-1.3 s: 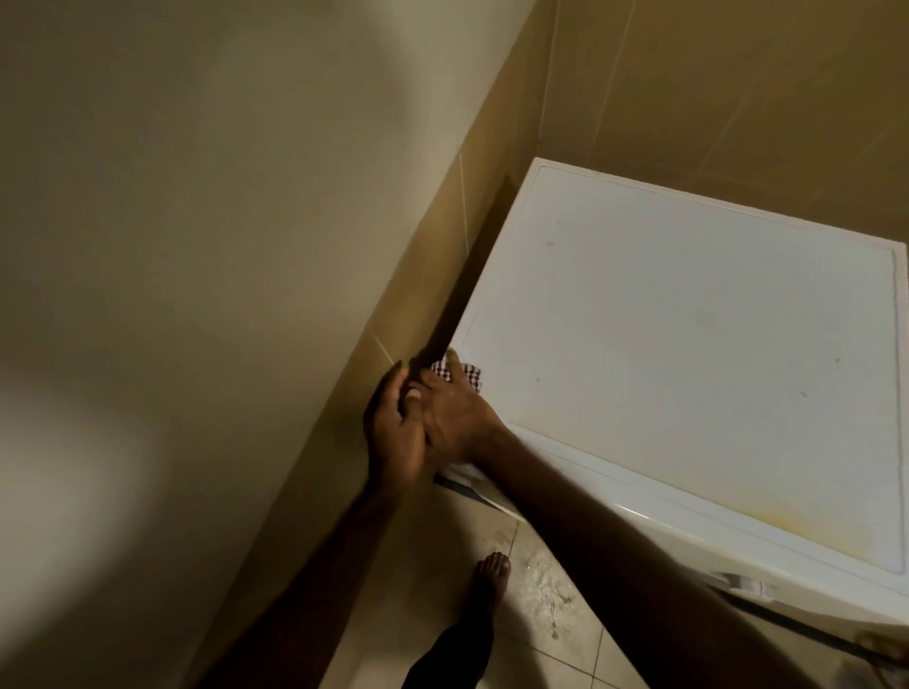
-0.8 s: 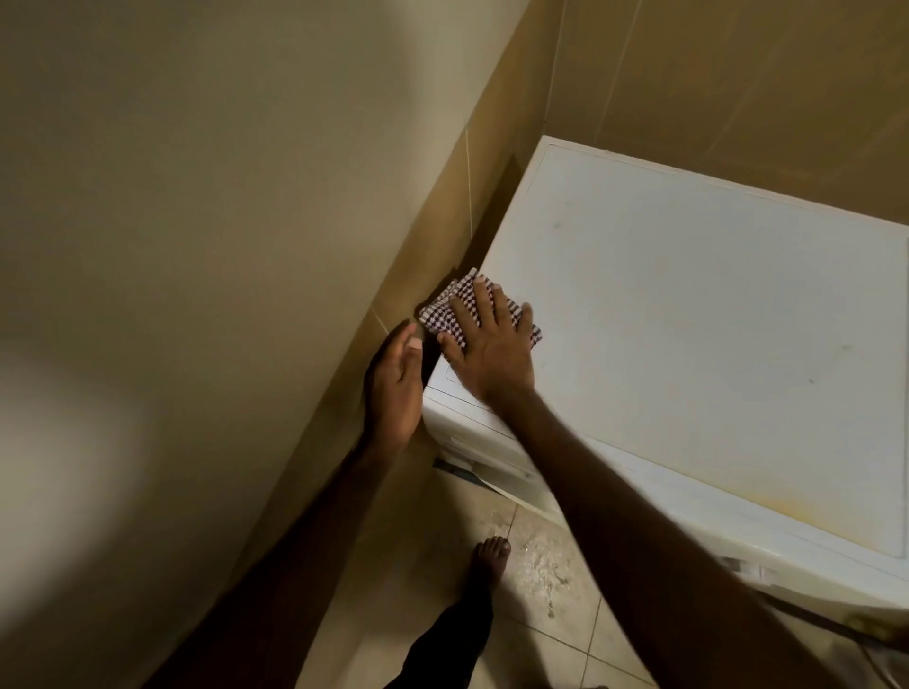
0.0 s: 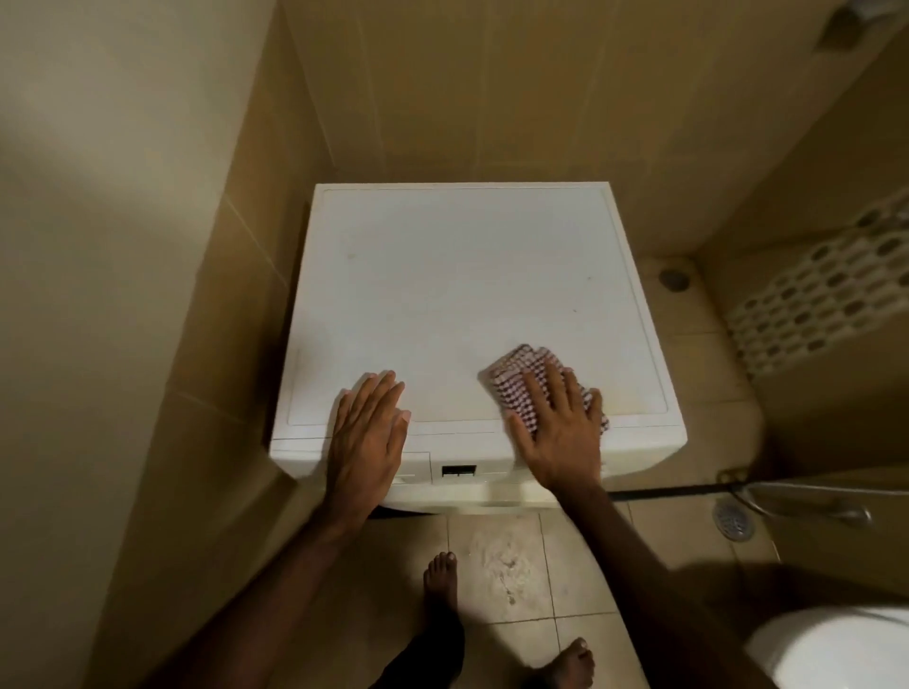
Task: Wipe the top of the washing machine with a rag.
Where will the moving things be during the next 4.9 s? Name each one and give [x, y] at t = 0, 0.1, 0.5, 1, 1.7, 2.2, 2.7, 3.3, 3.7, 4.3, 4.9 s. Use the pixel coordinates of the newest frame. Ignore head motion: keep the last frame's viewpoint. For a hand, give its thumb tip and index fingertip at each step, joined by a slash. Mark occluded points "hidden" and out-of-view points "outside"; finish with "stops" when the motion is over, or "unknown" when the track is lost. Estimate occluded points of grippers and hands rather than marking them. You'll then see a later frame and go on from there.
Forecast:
checkered rag: [537, 381] [589, 394] [566, 411] [660, 362] [585, 376] [473, 338] [654, 409] [742, 441] outside outside hidden
left hand: [403, 414]/[401, 385] [424, 409]/[423, 381] [494, 401]/[512, 379] [528, 410]/[547, 398] [471, 368]/[482, 356] [429, 353]/[433, 333] [498, 377]/[508, 361] [734, 417]/[725, 432] outside outside unknown
right hand: [521, 415]/[544, 377] [557, 416]/[592, 388] [537, 439]/[572, 407] [653, 367]/[668, 363] [562, 400]/[579, 366] [439, 369]/[453, 333] [614, 409]/[662, 402] [717, 436]/[773, 433] outside unknown

